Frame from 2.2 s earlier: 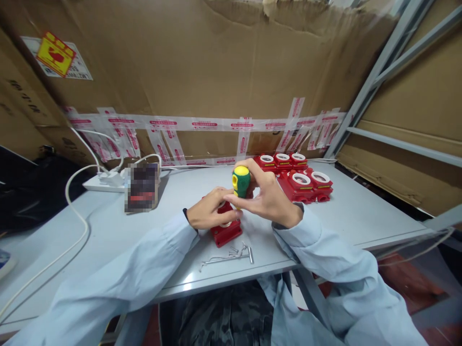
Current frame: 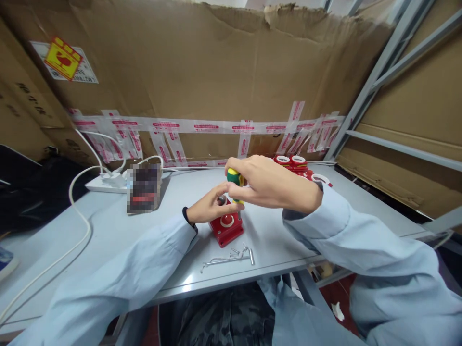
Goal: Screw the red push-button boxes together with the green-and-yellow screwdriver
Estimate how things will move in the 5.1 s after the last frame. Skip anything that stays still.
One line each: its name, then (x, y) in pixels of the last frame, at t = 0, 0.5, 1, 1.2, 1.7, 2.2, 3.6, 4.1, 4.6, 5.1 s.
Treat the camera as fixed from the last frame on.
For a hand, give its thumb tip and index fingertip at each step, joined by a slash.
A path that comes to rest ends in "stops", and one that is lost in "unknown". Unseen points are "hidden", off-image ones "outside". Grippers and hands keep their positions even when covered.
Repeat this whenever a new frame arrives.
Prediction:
green-and-yellow screwdriver: (235, 186) (241, 188) (242, 185) (242, 187) (244, 184) (243, 182) (242, 180) (238, 182) (249, 184) (253, 183)
left hand: (246, 207)/(240, 203) (245, 207)/(240, 203) (245, 204)/(243, 200) (245, 206)/(243, 195) (245, 204)/(246, 195) (244, 202)/(245, 198) (245, 200)/(243, 201) (248, 204)/(241, 202) (239, 221)/(240, 218) (243, 220)/(240, 218)
right hand: (227, 185)/(233, 181) (231, 183)/(236, 179) (229, 179)/(238, 177) (230, 178)/(233, 178) (236, 179)/(233, 171) (241, 187)/(233, 168) (236, 192)/(234, 168) (235, 194)/(234, 172) (245, 193)/(238, 174) (235, 190)/(243, 175)

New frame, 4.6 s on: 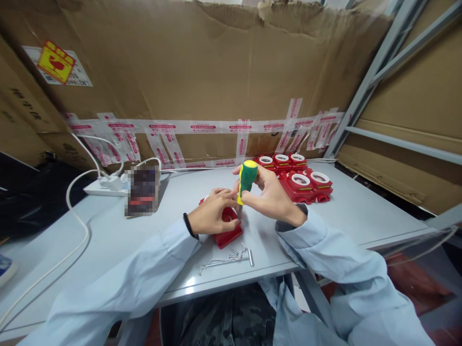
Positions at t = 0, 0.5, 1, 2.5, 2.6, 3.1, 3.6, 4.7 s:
green-and-yellow screwdriver: (246, 185) (250, 184) (257, 180) (265, 175) (265, 176) (238, 195) (237, 200) (223, 200)
red push-button box cover: (225, 222) (226, 222) (225, 222) (220, 212) (220, 212) (224, 219) stops
left hand: (237, 222)/(239, 218) (241, 221)/(238, 219) (245, 219)/(237, 216) (232, 241)/(240, 243) (221, 223)/(231, 220) (221, 243)/(229, 193) (225, 243)/(231, 196) (226, 239)/(231, 198)
right hand: (242, 193)/(235, 174) (232, 191)/(240, 176) (241, 177)/(250, 163) (252, 166)/(261, 157) (251, 167)/(261, 158) (223, 192)/(235, 181) (223, 198)/(232, 187) (208, 196)/(219, 192)

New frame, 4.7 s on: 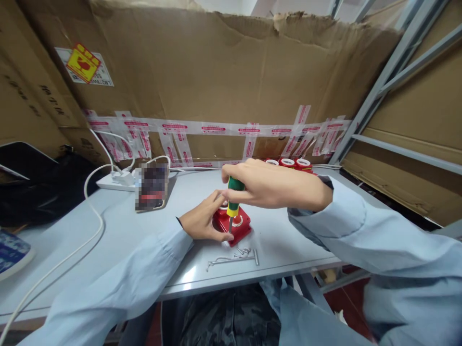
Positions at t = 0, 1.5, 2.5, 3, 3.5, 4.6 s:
green-and-yellow screwdriver: (234, 199) (233, 202) (233, 199) (235, 200) (242, 193) (272, 178)
left hand: (232, 238)/(238, 198) (232, 238)/(237, 204) (231, 238)/(236, 204) (231, 238)/(236, 201) (232, 239)/(238, 196) (231, 227)/(229, 226)
right hand: (221, 194)/(231, 191) (225, 193)/(214, 179) (230, 197)/(219, 181) (231, 208)/(217, 185) (236, 196)/(227, 178) (268, 168)/(277, 160)

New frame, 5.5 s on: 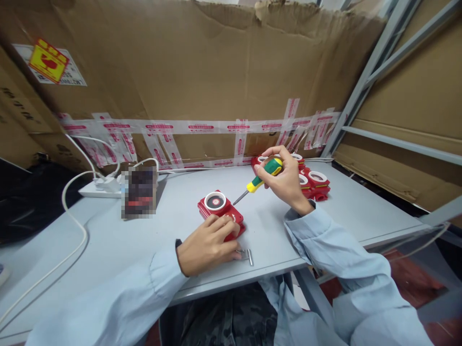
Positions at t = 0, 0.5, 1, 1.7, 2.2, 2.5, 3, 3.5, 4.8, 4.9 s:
green-and-yellow screwdriver: (261, 177) (269, 175) (246, 197) (259, 182) (259, 182) (258, 182) (257, 183) (258, 184) (247, 197) (255, 191)
red push-button box cover: (222, 212) (222, 212) (225, 211) (229, 176) (230, 176) (229, 177) (229, 176) (229, 177) (220, 200) (220, 197)
red box base with black switch: (230, 238) (230, 238) (226, 228) (224, 220) stops
black square plate with red center: (215, 202) (215, 202) (217, 200) (216, 201) (215, 201) (215, 200) (194, 202) (165, 204) stops
white plastic ring: (215, 201) (215, 201) (216, 200) (230, 165) (232, 165) (230, 166) (230, 165) (230, 167) (208, 197) (208, 196)
left hand: (244, 254)/(237, 247) (214, 217)/(220, 191) (219, 217)/(217, 191) (209, 205)/(207, 182) (215, 206)/(216, 198) (218, 210)/(222, 194) (178, 187)/(179, 190) (206, 231)/(195, 221) (213, 210)/(218, 184) (214, 208)/(215, 181)
right hand: (255, 166)/(264, 157) (264, 163)/(273, 155) (227, 225)/(228, 186) (238, 195)/(242, 171) (238, 193)/(244, 171) (237, 194)/(243, 172) (236, 194)/(243, 171) (237, 194)/(243, 171) (231, 218)/(228, 185) (233, 206)/(236, 174)

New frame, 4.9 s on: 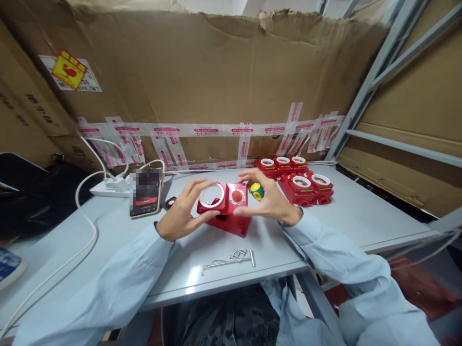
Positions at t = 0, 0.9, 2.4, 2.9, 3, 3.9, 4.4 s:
green-and-yellow screwdriver: (257, 192) (275, 229) (250, 203) (255, 194) (254, 194) (254, 196) (250, 197)
red push-button box cover: (223, 198) (242, 218) (227, 218) (233, 192) (232, 193) (231, 196) (226, 210)
white plastic ring: (212, 196) (224, 214) (210, 216) (222, 191) (221, 192) (220, 195) (212, 208)
left hand: (217, 209)/(219, 182) (230, 234)/(230, 201) (218, 190)/(225, 212) (222, 208)/(225, 184) (220, 203)/(220, 177) (221, 209)/(223, 182) (216, 192)/(214, 213)
right hand: (236, 207)/(239, 175) (236, 190)/(239, 217) (240, 222)/(221, 200) (234, 216)/(237, 174) (235, 215)/(236, 176) (234, 217)/(235, 177) (240, 207)/(224, 193)

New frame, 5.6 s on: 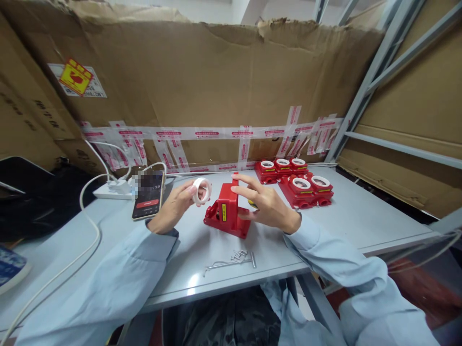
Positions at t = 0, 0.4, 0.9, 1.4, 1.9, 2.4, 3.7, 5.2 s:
green-and-yellow screwdriver: (252, 201) (252, 197) (257, 196) (255, 195) (251, 210) (240, 213) (246, 203) (275, 184)
red push-button box cover: (228, 206) (229, 204) (237, 187) (227, 189) (210, 193) (213, 196) (194, 182) (189, 177)
red box base with black switch: (225, 222) (225, 222) (225, 222) (225, 222) (228, 220) (226, 212) (198, 190) (195, 183)
white plastic ring: (201, 190) (186, 211) hidden hidden hidden hidden hidden hidden
red push-button box with white ring: (297, 191) (297, 191) (297, 191) (297, 191) (297, 191) (297, 191) (297, 191) (278, 199)
left hand: (199, 184)/(210, 190) (189, 218)/(190, 207) (218, 214)/(220, 178) (219, 211)/(221, 174) (212, 201)/(205, 176) (218, 202)/(209, 182) (197, 199)/(194, 185) (204, 197)/(203, 184)
right hand: (238, 207)/(231, 190) (237, 211)/(233, 184) (233, 217)/(239, 170) (232, 204)/(235, 179) (242, 232)/(236, 207) (234, 220)/(231, 212) (238, 209)/(235, 203) (270, 193)/(268, 186)

